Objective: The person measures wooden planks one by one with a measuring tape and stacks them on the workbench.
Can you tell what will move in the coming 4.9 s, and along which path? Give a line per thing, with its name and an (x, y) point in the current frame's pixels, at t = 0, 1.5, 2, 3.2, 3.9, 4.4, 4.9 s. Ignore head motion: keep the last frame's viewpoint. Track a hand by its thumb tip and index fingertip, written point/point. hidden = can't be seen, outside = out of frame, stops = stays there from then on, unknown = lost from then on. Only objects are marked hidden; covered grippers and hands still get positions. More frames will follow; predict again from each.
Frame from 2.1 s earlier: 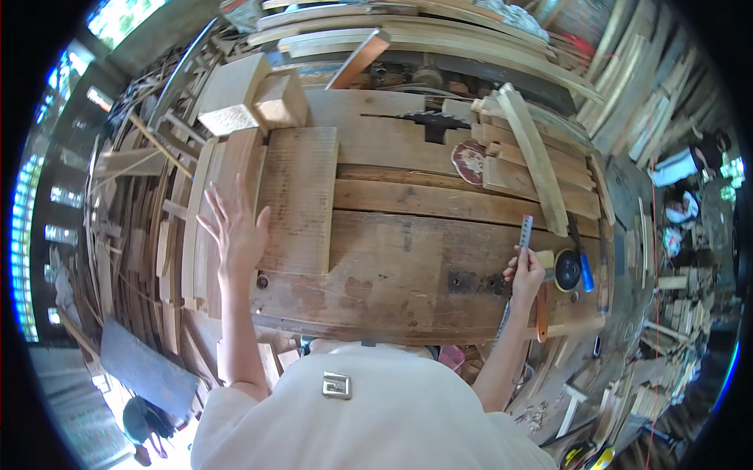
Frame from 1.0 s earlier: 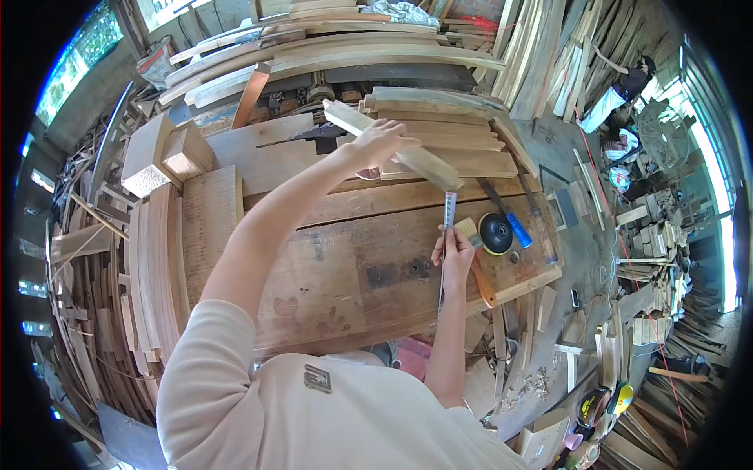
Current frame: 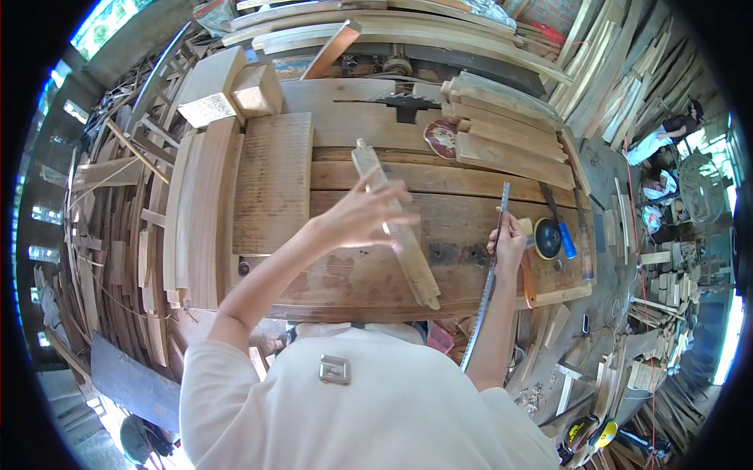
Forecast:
steel measuring tape: (494, 258) (427, 255) (421, 267) (414, 256) (452, 249) (467, 238) (448, 246)
left hand: (395, 230)/(416, 216) (365, 141)/(356, 139) (365, 140)/(356, 138) (364, 140)/(358, 138) (373, 140)/(352, 130) (390, 156)/(387, 143) (376, 213)/(383, 146)
right hand: (505, 214)/(496, 209) (385, 175)/(383, 188) (440, 302)/(433, 307) (438, 313)/(432, 319) (469, 302)/(461, 308) (472, 298)/(463, 302) unknown

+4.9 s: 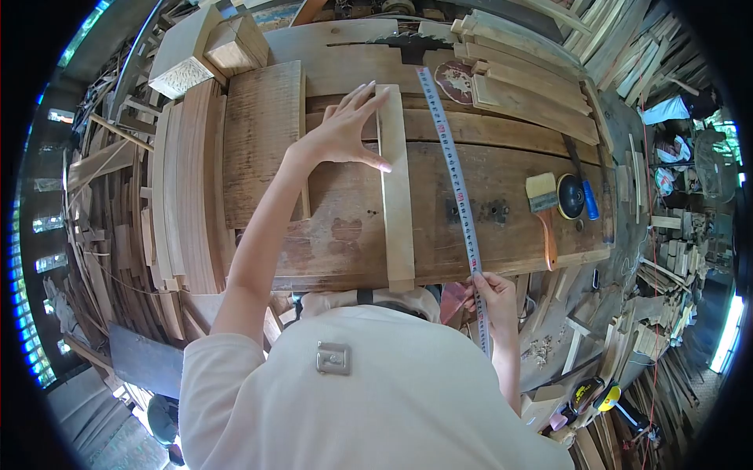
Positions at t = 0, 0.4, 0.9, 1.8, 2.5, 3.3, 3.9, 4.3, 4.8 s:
steel measuring tape: (466, 203) (449, 210) (448, 211) (444, 214) (443, 211) (515, 178) (514, 164) stops
narrow pale wooden plank: (397, 184) (422, 169) (420, 171) (420, 171) (420, 171) (418, 164) (239, 150) (226, 173) (227, 170)
left hand: (384, 168)/(389, 92) (405, 149)/(376, 77) (388, 88)/(386, 78) (386, 87)/(381, 78) (386, 87)/(381, 77) (423, 201)/(451, 187) (270, 143)/(242, 113) (236, 150)/(221, 126) (234, 164)/(219, 129)

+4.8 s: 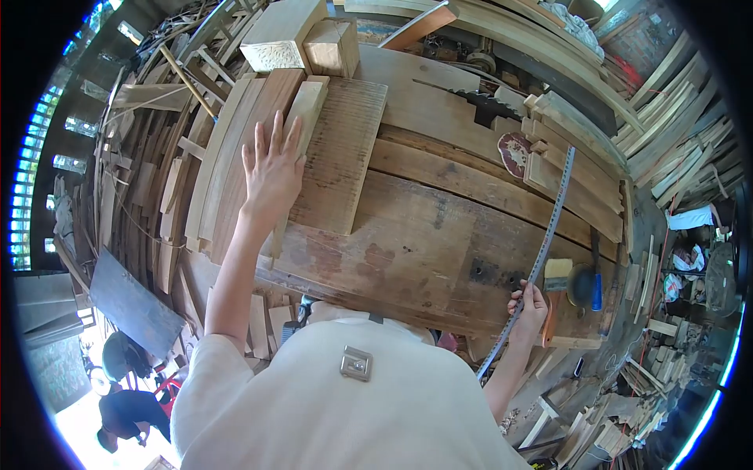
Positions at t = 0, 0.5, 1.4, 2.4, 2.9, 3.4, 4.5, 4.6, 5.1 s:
steel measuring tape: (544, 249) (541, 262) (548, 265) (546, 267) (547, 268) (559, 276) (491, 262) stops
wide brown plank with a knot: (576, 197) (576, 197) (576, 197) (573, 210) (489, 214) (475, 216) (488, 233) (492, 242) (492, 242)
right hand: (531, 284)/(523, 281) (532, 285)/(522, 283) (536, 285)/(527, 281) (535, 285)/(526, 281) (536, 286)/(528, 282) (558, 280)/(550, 282) (493, 299)/(486, 305) stops

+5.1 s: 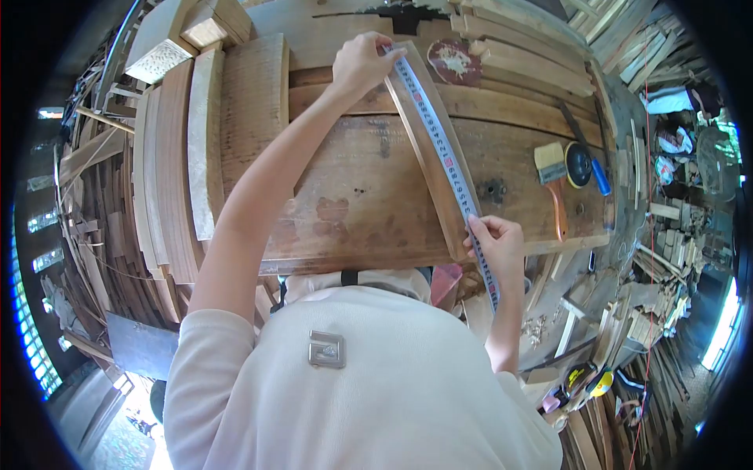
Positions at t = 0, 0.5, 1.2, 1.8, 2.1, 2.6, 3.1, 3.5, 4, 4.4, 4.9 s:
steel measuring tape: (454, 179) (453, 192) (450, 195) (450, 195) (450, 195) (524, 191) (521, 186) (503, 176) (475, 164) (448, 178) (446, 178)
wide brown plank with a knot: (440, 150) (440, 150) (440, 150) (440, 150) (440, 150) (442, 151) (432, 151) (432, 152) (427, 140) stops
left hand: (404, 52)/(388, 44) (410, 49)/(394, 43) (415, 55)/(405, 45) (413, 54)/(404, 43) (413, 53)/(401, 47) (409, 76)/(395, 44) (393, 76)/(387, 48) (395, 76)/(395, 46) (387, 37)/(389, 30) (391, 31)/(395, 27) (396, 35)/(394, 28)
right hand: (472, 218)/(468, 230) (470, 252)/(461, 261) (466, 262)/(459, 269) (465, 262)/(457, 267) (465, 262)/(457, 267) (496, 253)/(486, 254) (494, 245)/(485, 247) (488, 246)/(479, 246) (486, 244)/(476, 248) (472, 264)/(461, 272) (469, 263)/(458, 274)

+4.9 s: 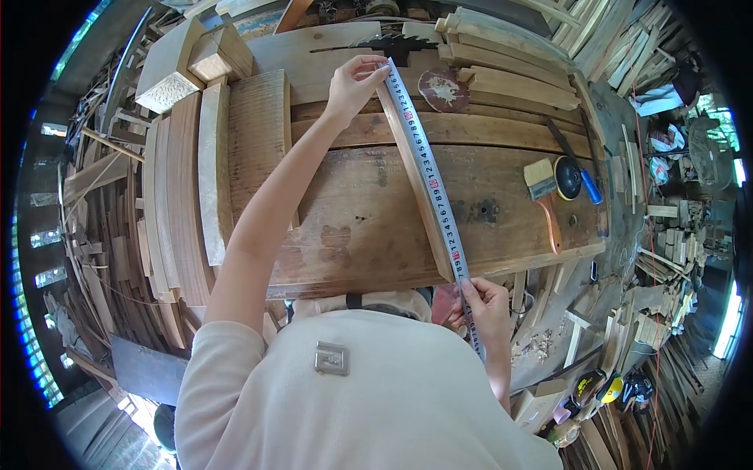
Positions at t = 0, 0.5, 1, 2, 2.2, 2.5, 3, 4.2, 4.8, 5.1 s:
steel measuring tape: (440, 202) (437, 203) (437, 202) (469, 197) (468, 199) (444, 203) (412, 209) (499, 197) (495, 201) (482, 211)
wide brown plank with a knot: (419, 172) (417, 173) (417, 172) (420, 171) (400, 178) (400, 183) (400, 186) (416, 169) (411, 133) (395, 115)
left hand: (388, 69)/(386, 61) (385, 69)/(384, 62) (380, 71)/(380, 65) (399, 84)/(372, 68) (376, 87)/(364, 76) (360, 84)/(357, 83) (374, 86)/(371, 77) (415, 144)/(420, 102) (451, 167)/(454, 130) (449, 122)/(432, 92)
right hand: (466, 281)/(456, 291) (465, 279)/(454, 289) (464, 278)/(455, 290) (481, 274)/(471, 285) (479, 274)/(469, 284) (467, 276)/(458, 286) (438, 289)/(430, 302) (493, 258)/(480, 261) (494, 262)/(485, 253) (484, 276)/(477, 265)

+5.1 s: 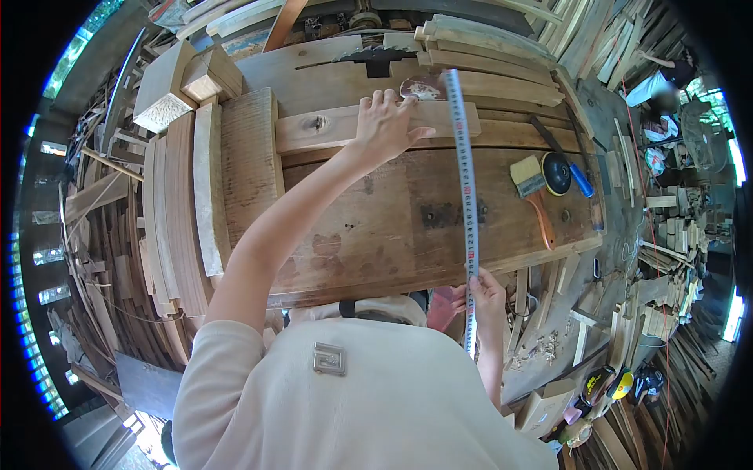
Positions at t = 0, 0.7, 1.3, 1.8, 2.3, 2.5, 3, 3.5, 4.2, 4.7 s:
steel measuring tape: (469, 211) (456, 211) (449, 209) (452, 207) (454, 207) (458, 208) (457, 208) (480, 218) (486, 216) (487, 214)
wide brown plank with a knot: (379, 125) (377, 125) (375, 125) (375, 125) (375, 125) (375, 125) (375, 125) (375, 125) (265, 137) (244, 178)
left hand: (430, 127)/(412, 99) (448, 141)/(436, 89) (444, 141)/(439, 97) (444, 128)/(444, 98) (444, 128)/(443, 98) (444, 127)/(442, 98) (446, 128)/(441, 97) (407, 141)/(416, 104) (295, 139)/(274, 99) (252, 163)/(244, 127)
right hand: (475, 276)/(468, 266) (457, 278)/(450, 271) (447, 163)/(442, 160) (450, 141)/(443, 142) (450, 140)/(441, 142) (452, 139)/(442, 141) (451, 139)/(441, 142) (489, 159)/(479, 151) (509, 168)/(488, 172) (508, 168)/(489, 172)

